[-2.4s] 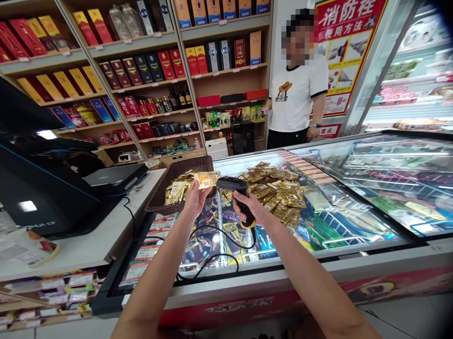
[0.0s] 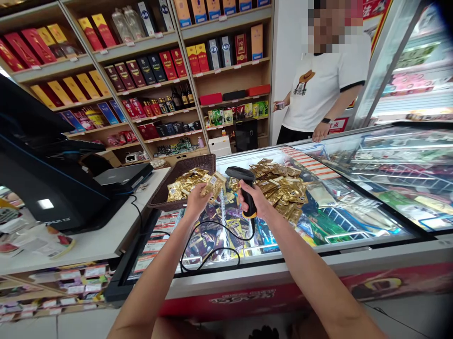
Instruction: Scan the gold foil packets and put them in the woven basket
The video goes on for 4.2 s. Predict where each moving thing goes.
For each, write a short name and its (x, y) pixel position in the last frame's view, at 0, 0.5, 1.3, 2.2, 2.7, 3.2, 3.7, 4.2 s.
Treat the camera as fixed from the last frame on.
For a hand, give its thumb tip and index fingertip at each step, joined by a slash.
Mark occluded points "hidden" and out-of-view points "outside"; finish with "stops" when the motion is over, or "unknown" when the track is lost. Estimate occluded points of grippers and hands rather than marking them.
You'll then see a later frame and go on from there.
black and yellow barcode scanner: (246, 186) (233, 196) (233, 198) (273, 174) (285, 174) (280, 180) (247, 191) (231, 205)
gold foil packet: (214, 185) (200, 190) (201, 191) hidden hidden hidden hidden hidden
gold foil packet: hidden hidden hidden hidden (252, 168) (243, 165) (220, 174) (209, 181)
left hand: (212, 193)/(210, 186) (199, 196)/(194, 191) (200, 197)/(196, 193) (235, 171)/(234, 168) (255, 161)/(249, 161) (245, 161)/(242, 159) (212, 177)/(210, 176) (201, 185)/(197, 189)
right hand: (240, 181)/(239, 190) (226, 201)/(234, 208) (226, 201)/(235, 212) (263, 165)/(268, 177) (275, 164)/(280, 177) (269, 171)/(274, 183) (234, 185)/(242, 199) (218, 201)/(229, 214)

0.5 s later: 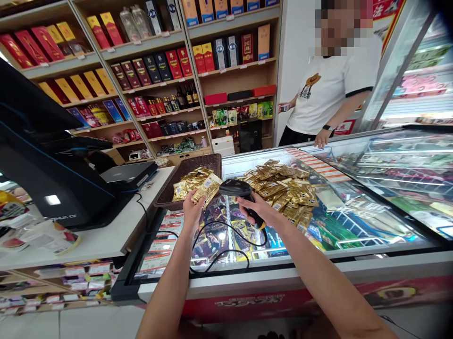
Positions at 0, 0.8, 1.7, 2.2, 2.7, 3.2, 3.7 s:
black and yellow barcode scanner: (243, 197) (243, 198) (285, 175) (297, 175) (291, 181) (259, 192) (243, 206)
gold foil packet: hidden hidden hidden (258, 168) (249, 165) (227, 174) (217, 181)
left hand: (206, 196)/(200, 190) (207, 197)/(203, 193) (242, 171)/(241, 168) (262, 162)/(255, 161) (251, 162)/(249, 159) (220, 177)/(218, 176) (209, 185)/(205, 188)
right hand: (237, 201)/(243, 209) (237, 202)/(244, 213) (275, 165)/(279, 178) (286, 165)/(290, 178) (280, 172)/(285, 184) (246, 185)/(253, 199) (230, 201)/(240, 215)

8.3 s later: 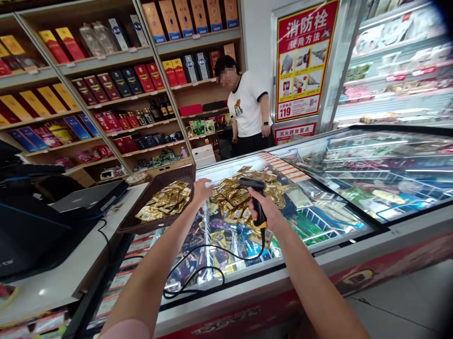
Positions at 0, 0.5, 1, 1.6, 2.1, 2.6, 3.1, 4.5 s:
black and yellow barcode scanner: (256, 196) (255, 196) (242, 205) (220, 213) (213, 216) (209, 218) (236, 206) (233, 212)
gold foil packet: hidden (220, 192) (209, 185) (196, 190) (194, 192) (188, 194) hidden hidden
left hand: (214, 185)/(211, 184) (226, 189)/(217, 189) (199, 187)/(198, 186) (186, 193)/(186, 191) (184, 194)/(184, 192) (177, 197)/(176, 195) unknown
right hand: (247, 188)/(251, 199) (247, 188)/(251, 200) (233, 198)/(239, 210) (209, 209)/(220, 221) (200, 214)/(213, 225) (198, 216)/(210, 228) (227, 202)/(235, 213) (221, 209)/(230, 219)

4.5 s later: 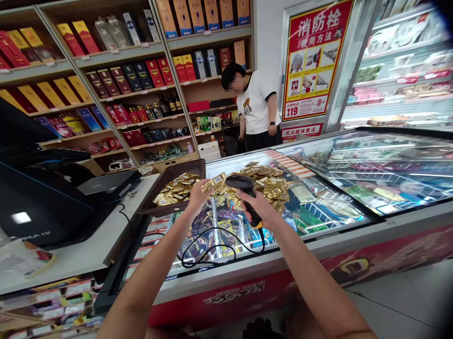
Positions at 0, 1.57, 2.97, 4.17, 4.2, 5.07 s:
black and yellow barcode scanner: (246, 195) (234, 200) (249, 199) (227, 206) (227, 205) (278, 198)
gold foil packet: (214, 184) (165, 193) hidden hidden hidden hidden
gold foil packet: hidden hidden (219, 187) (177, 185) (175, 186) hidden
left hand: (214, 189)/(212, 183) (171, 189)/(165, 186) (211, 178)/(213, 179) (172, 183)/(175, 178) (170, 182)/(173, 178) (251, 204)/(237, 201)
right hand: (236, 192)/(243, 202) (225, 197)/(232, 206) (240, 195)/(246, 207) (218, 201)/(227, 213) (218, 201)/(227, 213) (268, 194)/(274, 205)

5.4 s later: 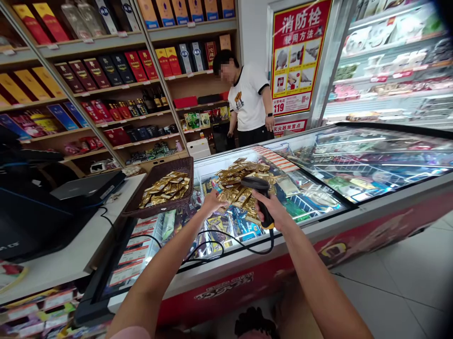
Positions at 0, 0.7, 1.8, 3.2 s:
black and yellow barcode scanner: (260, 195) (237, 199) (211, 205) (262, 194)
gold foil packet: (226, 196) (206, 189) (184, 190) hidden
left hand: (229, 206)/(220, 198) (199, 189)/(197, 190) (178, 191)/(176, 190) (217, 177)/(213, 180)
right hand: (252, 191)/(257, 201) (227, 197)/(235, 208) (201, 204)/(212, 214) (254, 190)/(259, 201)

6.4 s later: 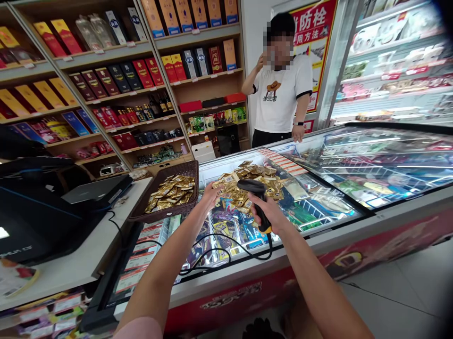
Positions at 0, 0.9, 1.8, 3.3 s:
black and yellow barcode scanner: (257, 198) (235, 205) (235, 205) (260, 207)
gold foil packet: (224, 186) (207, 192) hidden hidden
left hand: (225, 185)/(220, 184) (209, 193)/(204, 190) unknown
right hand: (247, 195)/(254, 207) (225, 204)/(235, 216) (224, 203)/(233, 215) (249, 204)/(257, 215)

